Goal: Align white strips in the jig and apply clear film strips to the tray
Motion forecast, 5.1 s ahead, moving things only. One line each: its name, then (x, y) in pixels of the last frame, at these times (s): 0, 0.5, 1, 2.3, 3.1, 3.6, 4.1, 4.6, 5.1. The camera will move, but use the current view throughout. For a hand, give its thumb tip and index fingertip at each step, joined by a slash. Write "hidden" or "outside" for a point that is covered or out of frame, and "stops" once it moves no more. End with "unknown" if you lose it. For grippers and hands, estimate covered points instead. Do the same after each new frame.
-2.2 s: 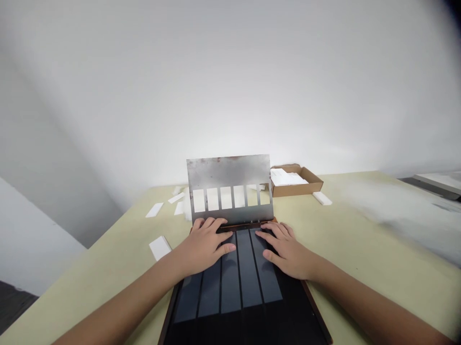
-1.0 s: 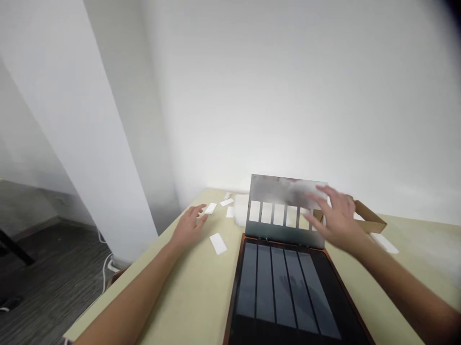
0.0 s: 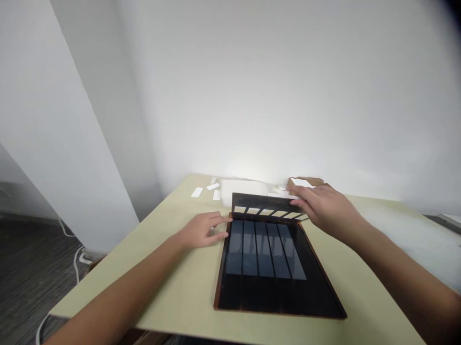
hinged slotted metal jig lid: (270, 207) (270, 203) (269, 219) (276, 257) stops
white strip: (205, 221) (205, 221) (205, 221) (235, 234) (237, 237) (238, 238) (253, 239) (252, 239) (266, 241)
left hand: (224, 232)/(229, 220) (230, 240)/(237, 225) (211, 216)/(210, 207) (228, 250)/(241, 225) (231, 249)/(242, 227) (233, 249)/(241, 228) (247, 252)/(257, 231) (249, 252)/(258, 227) (269, 257)/(276, 231)
right hand: (294, 200)/(289, 193) (292, 194)/(292, 194) (294, 227)/(286, 223) (320, 220)/(310, 222) (319, 223)/(307, 229) (318, 223)/(306, 229) (315, 224)/(304, 231) stops

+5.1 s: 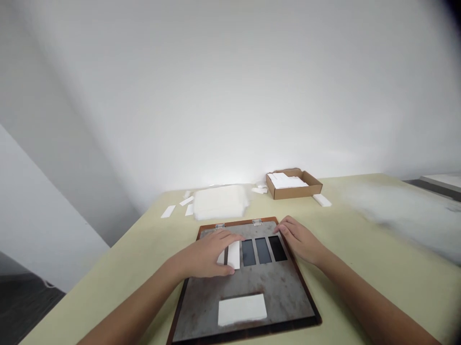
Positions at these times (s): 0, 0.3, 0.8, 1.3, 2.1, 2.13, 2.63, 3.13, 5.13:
left hand: (235, 275)/(244, 241) (234, 270)/(242, 237) (233, 271)/(242, 240) (220, 272)/(228, 246) (215, 271)/(220, 270) (215, 271)/(220, 270) (219, 268)/(224, 259) (195, 262)/(202, 247) unknown
right hand: (281, 225)/(276, 235) (281, 226)/(276, 237) (281, 227)/(276, 236) (281, 228)/(276, 236) (282, 227)/(277, 235) (282, 227)/(277, 236) (283, 227)/(276, 234) (283, 228)/(276, 235) (286, 165)/(288, 164)

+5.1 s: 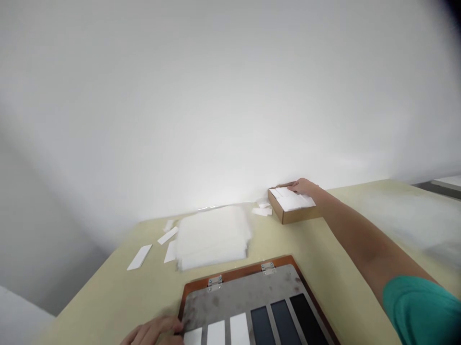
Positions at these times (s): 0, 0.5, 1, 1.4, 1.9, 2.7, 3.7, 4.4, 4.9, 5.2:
white strip: hidden hidden (297, 173) outside outside (262, 319) (288, 313) (268, 299) (169, 311) (120, 318)
right hand: (291, 178)/(293, 176) (296, 187)/(299, 185) (287, 171)/(289, 174) outside outside (307, 235)/(306, 230) (299, 239)/(298, 233) (298, 241)/(298, 234) (294, 307)/(282, 271) outside/(280, 296)

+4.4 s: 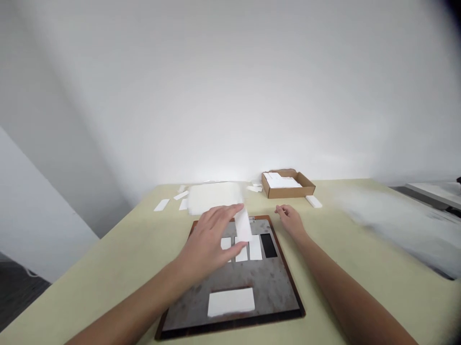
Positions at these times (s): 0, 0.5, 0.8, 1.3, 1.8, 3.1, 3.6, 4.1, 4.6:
white strip: (243, 224) (182, 229) (150, 231) stops
right hand: (274, 208)/(276, 205) (258, 234)/(257, 219) (258, 265)/(252, 231) (260, 264)/(252, 235) (260, 263)/(253, 236) (266, 257)/(261, 238) (266, 256)/(260, 238) (263, 245)/(257, 239) (259, 245)/(254, 243)

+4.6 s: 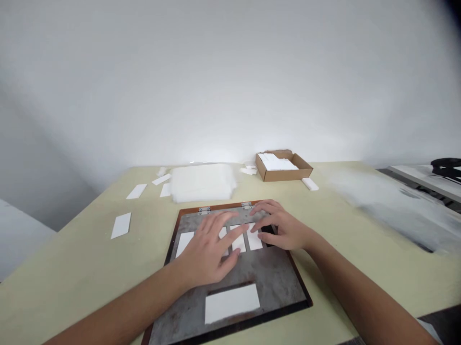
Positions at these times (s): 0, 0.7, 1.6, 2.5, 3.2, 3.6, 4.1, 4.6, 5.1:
hinged slotted metal jig lid: (231, 261) (231, 261) (230, 264) (223, 180) (221, 174) (208, 177) stops
left hand: (235, 246)/(245, 234) (190, 275)/(198, 250) (231, 327)/(221, 307) (168, 256)/(179, 245) (170, 268)/(179, 265) (162, 256)/(174, 256) (144, 282)/(168, 271) (164, 307)/(181, 277) (164, 299)/(179, 276)
right hand: (260, 235)/(253, 233) (254, 222)/(252, 220) (250, 310)/(231, 319) (222, 127)/(232, 146) (220, 145)/(226, 137) (159, 314)/(165, 245) (176, 277)/(173, 236) (178, 259)/(177, 237) (174, 285)/(173, 234)

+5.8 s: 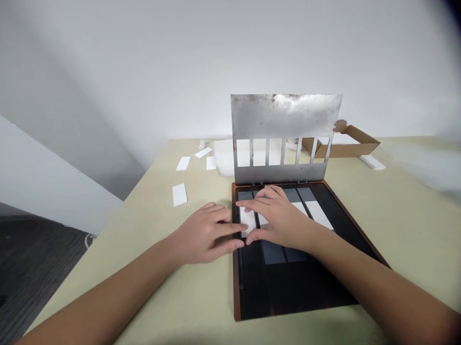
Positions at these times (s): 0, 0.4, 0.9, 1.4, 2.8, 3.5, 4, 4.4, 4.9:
left hand: (242, 245)/(249, 231) (237, 253)/(243, 240) (245, 252)/(253, 235) (246, 254)/(254, 235) (243, 246)/(251, 235) (247, 246)/(251, 239) (243, 240)/(250, 237) (257, 313)/(280, 271) (255, 275)/(272, 246)
right hand: (244, 245)/(238, 207) (244, 232)/(239, 210) (249, 214)/(239, 211) (242, 215)/(244, 196) (247, 219)/(250, 226) (270, 210)/(272, 216) (269, 221)/(272, 226) (271, 222)/(271, 224) (269, 254)/(262, 213)

